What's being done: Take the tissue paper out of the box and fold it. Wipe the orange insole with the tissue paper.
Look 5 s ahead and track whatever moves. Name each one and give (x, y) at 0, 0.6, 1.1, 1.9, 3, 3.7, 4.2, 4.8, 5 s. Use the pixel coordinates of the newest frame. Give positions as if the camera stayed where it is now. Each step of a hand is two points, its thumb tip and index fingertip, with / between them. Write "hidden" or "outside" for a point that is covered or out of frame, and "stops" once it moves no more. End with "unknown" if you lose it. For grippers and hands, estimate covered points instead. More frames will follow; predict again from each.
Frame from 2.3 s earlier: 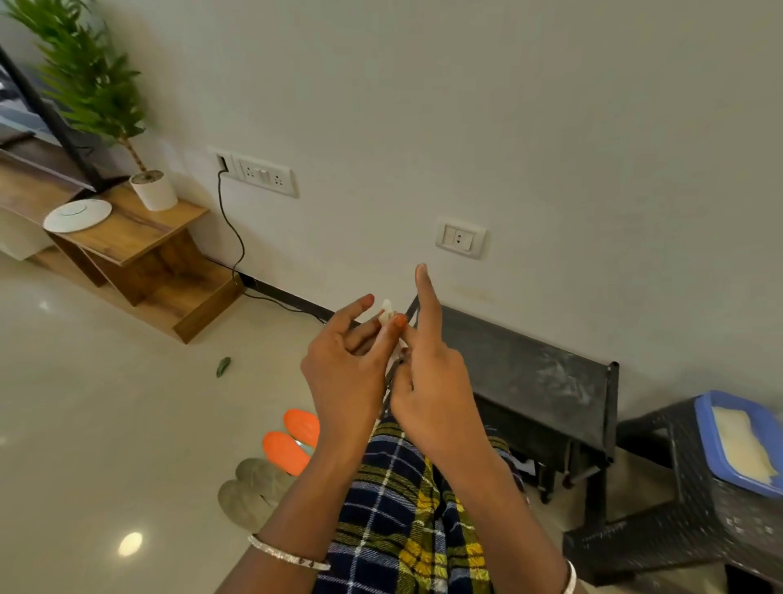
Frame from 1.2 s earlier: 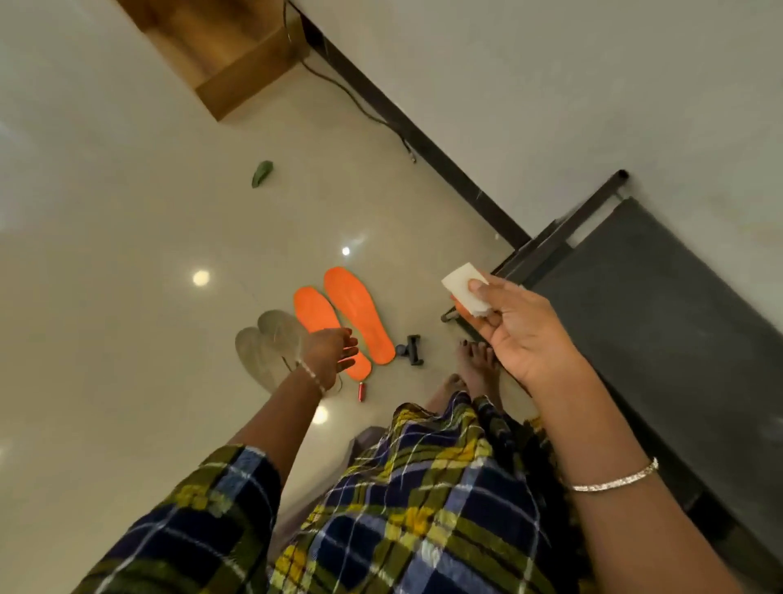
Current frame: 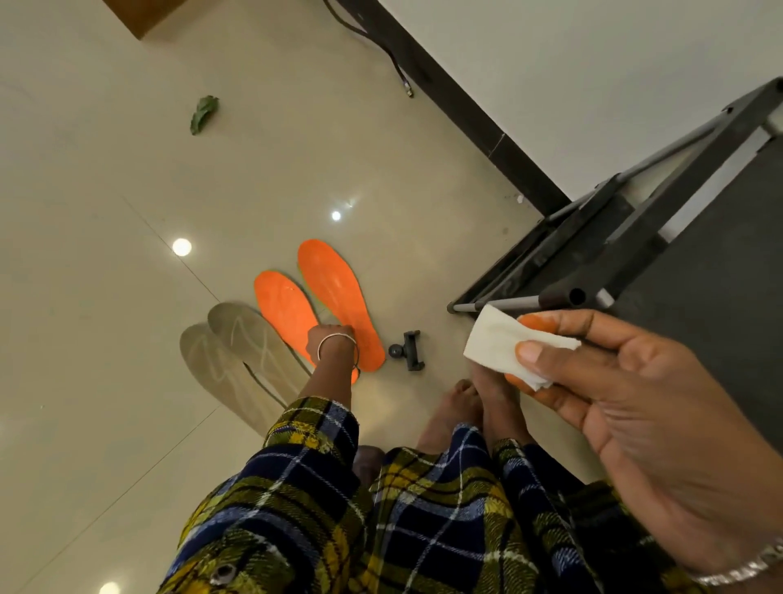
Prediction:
folded white tissue: (504, 345) (571, 383) outside outside outside outside outside outside outside
orange insole: (344, 301) (354, 359) outside outside outside stops
left hand: (347, 328)/(343, 336) (340, 367)/(335, 359) outside outside outside outside outside outside outside
right hand: (528, 360)/(520, 327) (579, 397)/(594, 364) outside outside outside outside outside outside outside

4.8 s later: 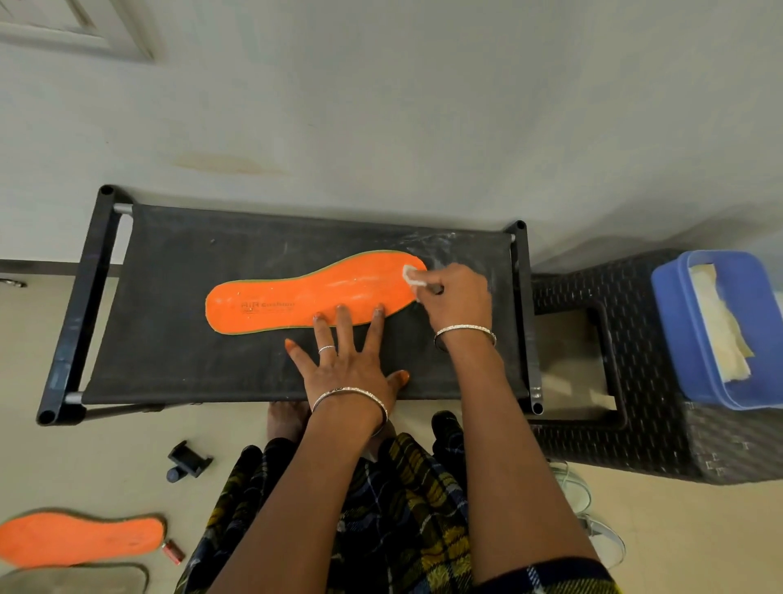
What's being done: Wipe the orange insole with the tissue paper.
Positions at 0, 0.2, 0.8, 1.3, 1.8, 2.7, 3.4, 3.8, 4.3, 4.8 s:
folded white tissue: (412, 277) (387, 291) (413, 271) (394, 281) (417, 269) (402, 290) (380, 270) (387, 264) (406, 256) (369, 265)
left hand: (405, 362)/(375, 299) (405, 362)/(375, 300) (403, 361)/(369, 296) (401, 361)/(367, 294) (400, 361)/(366, 293) (397, 359)/(366, 292) (391, 362)/(367, 295) (394, 365)/(366, 298) (394, 368)/(362, 298) (384, 364)/(347, 302)
right hand: (406, 281)/(405, 273) (389, 301)/(385, 288) (410, 279)/(406, 267) (394, 284)/(392, 275) (415, 278)/(414, 267) (396, 290)/(397, 286) (382, 272)/(375, 263) (386, 261)/(377, 251) (408, 253)/(403, 249) (376, 271)/(364, 256)

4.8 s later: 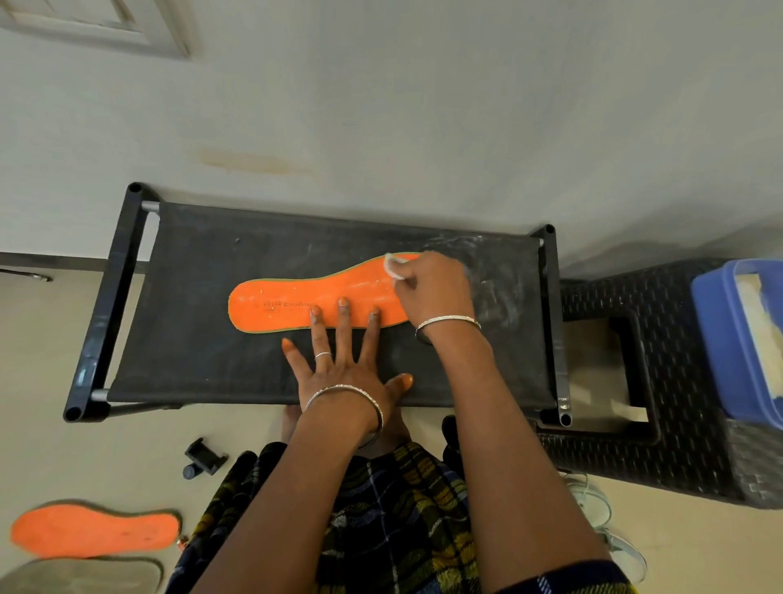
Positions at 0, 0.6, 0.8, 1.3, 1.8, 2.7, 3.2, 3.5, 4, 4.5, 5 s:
folded white tissue: (394, 267) (420, 264) (410, 260) (394, 257) (383, 263) (404, 258) (423, 255) (391, 270) (416, 260) stops
left hand: (407, 369)/(371, 305) (411, 389)/(389, 323) (407, 378)/(388, 318) (409, 370)/(384, 308) (403, 374)/(378, 310) (398, 370)/(377, 307) (396, 371)/(377, 306) (396, 370)/(377, 306) (396, 368)/(377, 305) (395, 369)/(375, 305) (399, 374)/(382, 309)
right hand: (401, 274)/(388, 258) (437, 262)/(430, 255) (430, 260)/(422, 243) (403, 268)/(390, 251) (392, 269)/(379, 255) (409, 252)/(407, 247) (435, 256)/(435, 249) (398, 264)/(389, 253) (416, 253)/(418, 249) (427, 259)/(416, 247) (427, 268)/(417, 256)

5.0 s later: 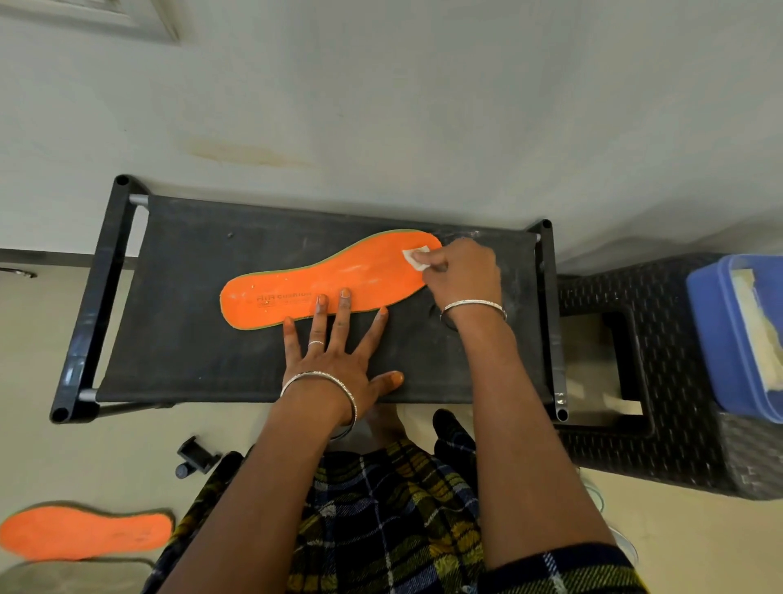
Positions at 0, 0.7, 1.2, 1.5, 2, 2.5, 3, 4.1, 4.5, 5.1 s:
folded white tissue: (416, 258) (396, 294) (402, 268) (424, 242) (408, 266) (396, 296) (385, 285) (384, 294) (392, 287) (385, 294)
left hand: (397, 371)/(379, 305) (399, 357)/(378, 299) (399, 352)/(377, 295) (400, 355)/(379, 296) (397, 356)/(379, 296) (397, 357)/(378, 297) (397, 354)/(379, 296) (399, 355)/(379, 297) (396, 356)/(378, 298) (384, 358)/(371, 300)
right hand: (424, 264)/(415, 252) (409, 297)/(394, 283) (416, 277)/(402, 265) (431, 246)/(424, 229) (412, 269)/(405, 256) (403, 293)/(399, 292) (387, 290)/(390, 293) (392, 302)/(387, 295) (401, 300)/(392, 287) (397, 296)/(386, 291)

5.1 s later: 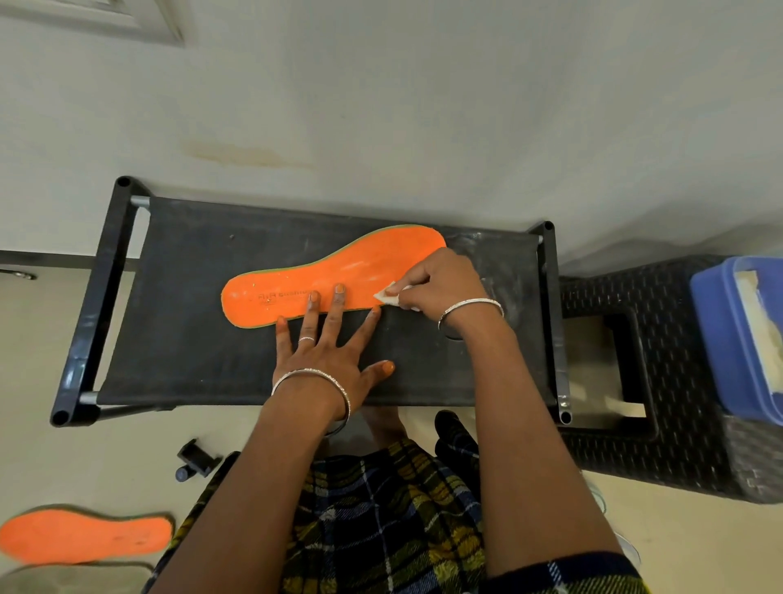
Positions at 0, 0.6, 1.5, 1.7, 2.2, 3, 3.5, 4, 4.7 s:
folded white tissue: (388, 296) (377, 276) (364, 280) (400, 239) (396, 246) (361, 276) (366, 275) (390, 263) (382, 278)
left hand: (388, 360)/(374, 302) (384, 357)/(365, 300) (395, 358)/(363, 293) (391, 357)/(359, 292) (387, 356)/(352, 291) stops
right hand: (400, 298)/(390, 293) (371, 271)/(374, 269) (364, 278)/(362, 278) (406, 244)/(394, 230) (407, 249)/(391, 236) (366, 277)/(359, 275) (380, 277)/(365, 269) (403, 265)/(389, 255) (388, 286)/(386, 282)

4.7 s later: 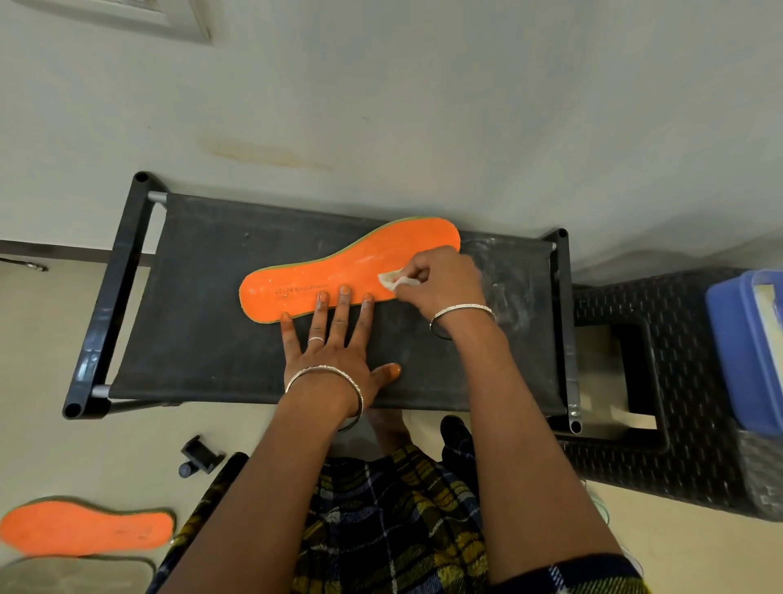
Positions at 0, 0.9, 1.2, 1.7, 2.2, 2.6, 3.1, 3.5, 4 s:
folded white tissue: (394, 280) (390, 298) (429, 261) (425, 263) (410, 268) (429, 262) (425, 240) (378, 254) (389, 254)
right hand: (401, 289)/(398, 285) (394, 307)/(398, 299) (434, 262)/(434, 260) (428, 265)/(425, 261) (412, 267)/(413, 267) (438, 263)/(434, 259) (439, 247)/(426, 230) (390, 259)/(376, 246) (405, 256)/(390, 243)

